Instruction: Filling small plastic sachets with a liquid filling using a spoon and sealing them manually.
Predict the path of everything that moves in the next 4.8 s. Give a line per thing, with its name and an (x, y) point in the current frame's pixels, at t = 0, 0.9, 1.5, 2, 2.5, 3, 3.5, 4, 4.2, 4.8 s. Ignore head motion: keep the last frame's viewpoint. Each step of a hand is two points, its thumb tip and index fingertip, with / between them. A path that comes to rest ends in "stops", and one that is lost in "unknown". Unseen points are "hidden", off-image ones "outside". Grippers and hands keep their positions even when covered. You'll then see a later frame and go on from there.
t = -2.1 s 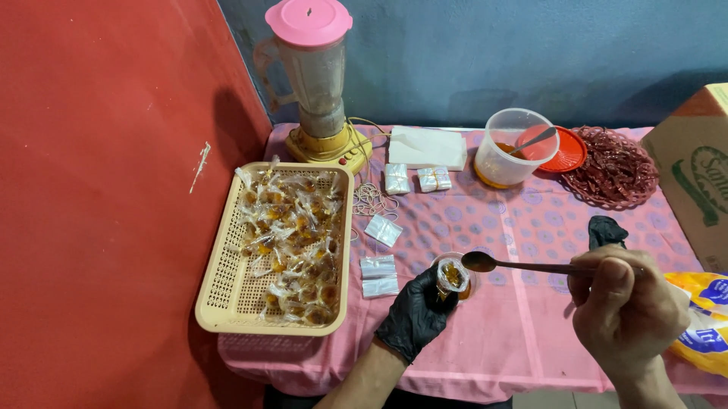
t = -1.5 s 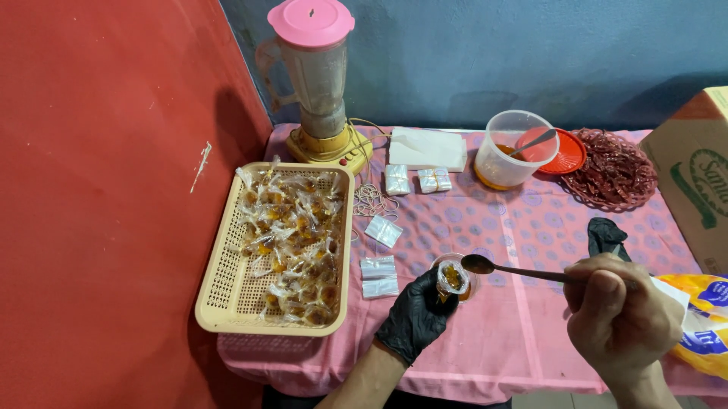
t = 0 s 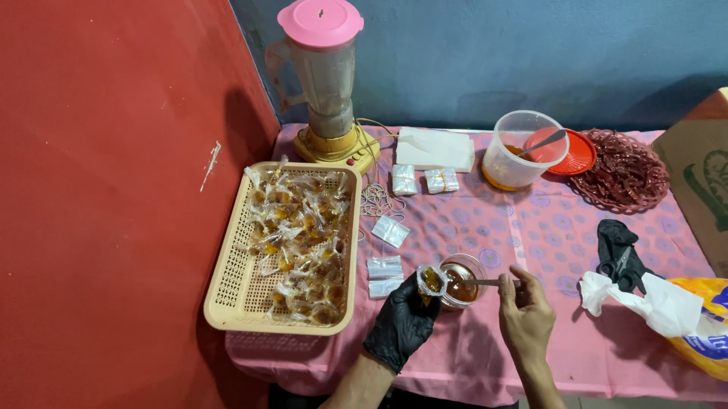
clear sachet with amber filling: (430, 283) (445, 300) (453, 304) (457, 307) (459, 312) (459, 315) (453, 318) (454, 326) stops
left hand: (422, 273)/(431, 265) (438, 302)/(442, 284) (455, 319)/(439, 282) (456, 318)/(444, 288) (455, 313)/(444, 286) (457, 316)/(443, 286) (460, 320)/(445, 283) (458, 326)/(448, 290) (460, 329)/(448, 288) (456, 323)/(452, 313)
right hand: (504, 279)/(510, 269) (455, 312)/(454, 307) (463, 315)/(462, 313) (460, 319)/(465, 309) (463, 318)/(464, 312) (468, 320)/(464, 315) (477, 314)/(472, 296) (467, 311)/(463, 292) (456, 317)/(451, 293) (460, 315)/(459, 287)

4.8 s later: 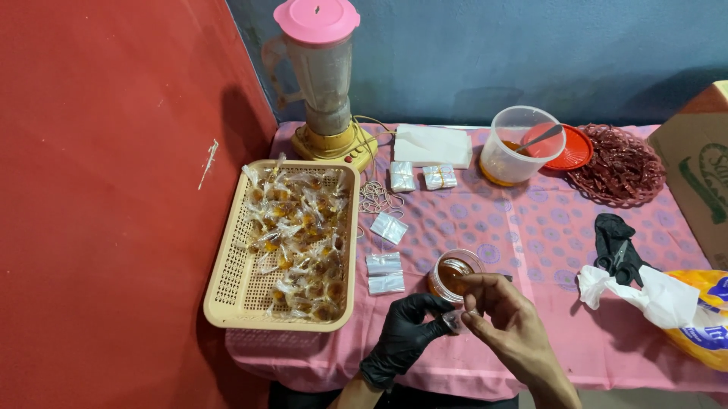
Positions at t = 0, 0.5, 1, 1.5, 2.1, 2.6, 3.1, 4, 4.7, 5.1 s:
clear sachet with amber filling: (453, 322) (455, 306) (455, 310) (455, 325) (455, 328) (453, 326) (447, 312) (452, 311) (449, 311) (440, 306)
left hand: (457, 319)/(453, 309) (455, 312)/(445, 301) (459, 316)/(450, 298) (460, 321)/(457, 315) (462, 329)/(455, 314) (458, 325)/(448, 317) (444, 310)/(442, 294) (453, 316)/(445, 313) (448, 315)/(441, 300) (445, 309)/(436, 291)
right hand: (461, 311)/(460, 283) (465, 308)/(462, 305) (476, 297)/(468, 300) (466, 322)/(447, 303) (467, 323)/(442, 313) (467, 318)/(446, 313) (470, 310)/(464, 301) (457, 310)/(451, 278) (456, 306)/(450, 297) (479, 297)/(478, 281)

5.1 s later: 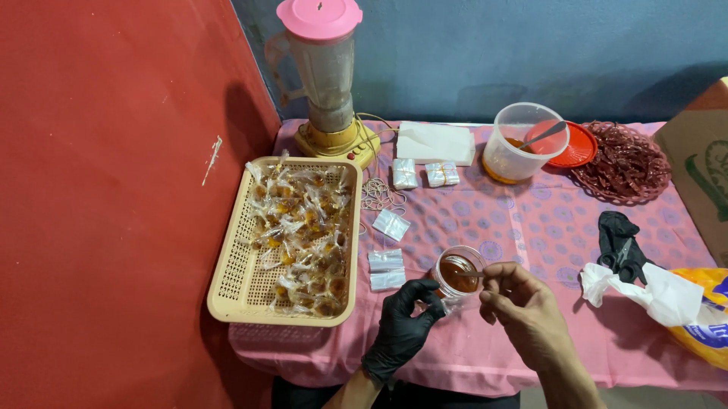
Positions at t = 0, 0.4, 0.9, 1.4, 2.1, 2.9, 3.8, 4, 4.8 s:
clear sachet with amber filling: (441, 302) (444, 303) (448, 307) (449, 312) (447, 324) (435, 304) (427, 297) (435, 297) (435, 298)
left hand: (446, 305)/(438, 287) (442, 304)/(438, 288) (449, 308)/(443, 292) (457, 324)/(448, 294) (448, 322)/(447, 320) (436, 314)/(429, 300) (428, 307)/(437, 275) (427, 296)/(446, 266) (438, 285)/(462, 278)
right hand: (480, 293)/(480, 277) (446, 312)/(451, 298) (458, 306)/(457, 302) (471, 312)/(448, 306) (472, 317)/(455, 306) (450, 309)/(455, 308) (436, 296)/(437, 303) (444, 283)/(426, 290) (457, 256)/(446, 273)

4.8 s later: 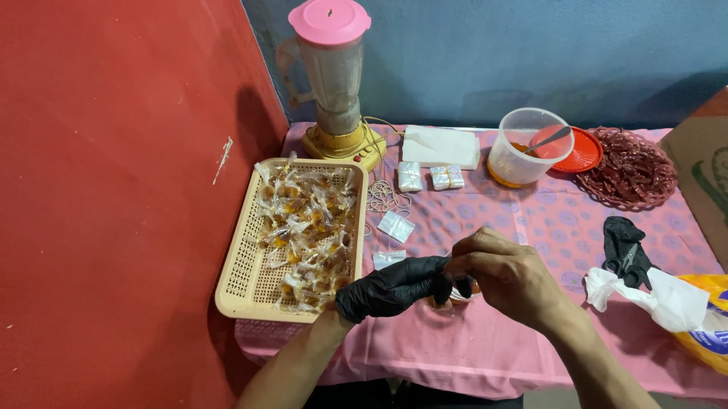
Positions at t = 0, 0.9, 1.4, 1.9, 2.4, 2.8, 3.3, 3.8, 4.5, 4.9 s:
clear sachet with amber filling: (440, 297) (426, 262) (443, 270) (442, 271) (446, 270) (447, 270) (431, 305) (436, 299) (444, 290) (436, 289)
left hand: (443, 284)/(467, 278) (427, 242)/(435, 258) (439, 248)/(452, 259) (443, 248)/(455, 260) (441, 250)/(454, 261) (443, 253)/(456, 259) (445, 290)/(451, 310) (443, 314)/(445, 327) (423, 280)/(430, 277) (425, 279)/(425, 290)
right hand: (462, 255)/(451, 271) (433, 275)/(441, 273) (439, 276)/(455, 254) (438, 272)/(457, 256) (451, 268)/(452, 253) (449, 271)/(457, 259) (474, 302)/(432, 281) (460, 318)/(461, 307) (440, 299)/(436, 302) (427, 295)/(428, 294)

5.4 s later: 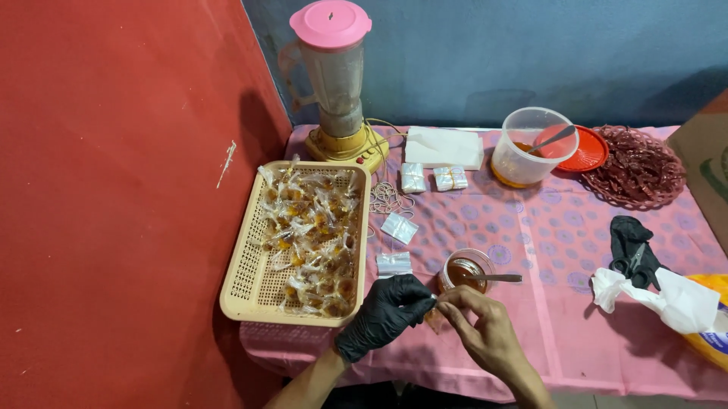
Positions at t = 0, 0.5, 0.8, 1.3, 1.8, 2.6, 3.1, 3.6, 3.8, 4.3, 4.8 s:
clear sachet with amber filling: (436, 316) (439, 337) (440, 338) (440, 335) (439, 342) (433, 333) (439, 333) (421, 331) (420, 330) stops
left hand: (434, 299)/(434, 302) (437, 321)/(440, 316) (442, 322)/(441, 316) (439, 314)/(440, 316) (443, 325)/(448, 319) (438, 314)/(438, 310) (435, 312)/(436, 312) (426, 324)/(425, 321) (426, 324)/(426, 323) (423, 324)/(427, 323) (420, 324)/(422, 325)
right hand: (441, 305)/(438, 308) (446, 320)/(448, 321) (449, 320)/(448, 321) (445, 334)/(444, 330) (448, 330)/(463, 290) (445, 319)/(443, 311) (442, 321)/(437, 318) (431, 319)/(428, 326) stops

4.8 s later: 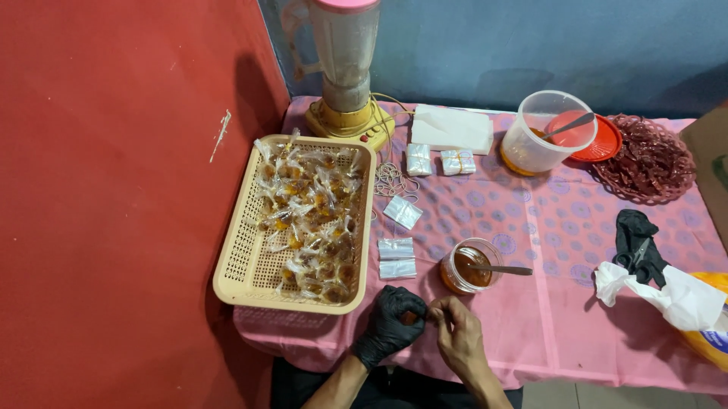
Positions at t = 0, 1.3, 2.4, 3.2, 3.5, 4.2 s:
clear sachet with amber filling: (419, 318) (297, 274) hidden hidden hidden hidden
single empty clear sachet: hidden hidden hidden (418, 301) (422, 311) (431, 337)
left hand: (423, 314)/(425, 315) (277, 273)/(282, 268) (401, 247)/(400, 244) (420, 297)/(419, 288) (411, 296)/(413, 274) (437, 319)/(431, 296)
right hand: (439, 309)/(433, 313) (314, 295)/(304, 294) (423, 308)/(421, 305) (426, 293)/(424, 307) (434, 319)/(439, 336) (432, 358)/(443, 349)

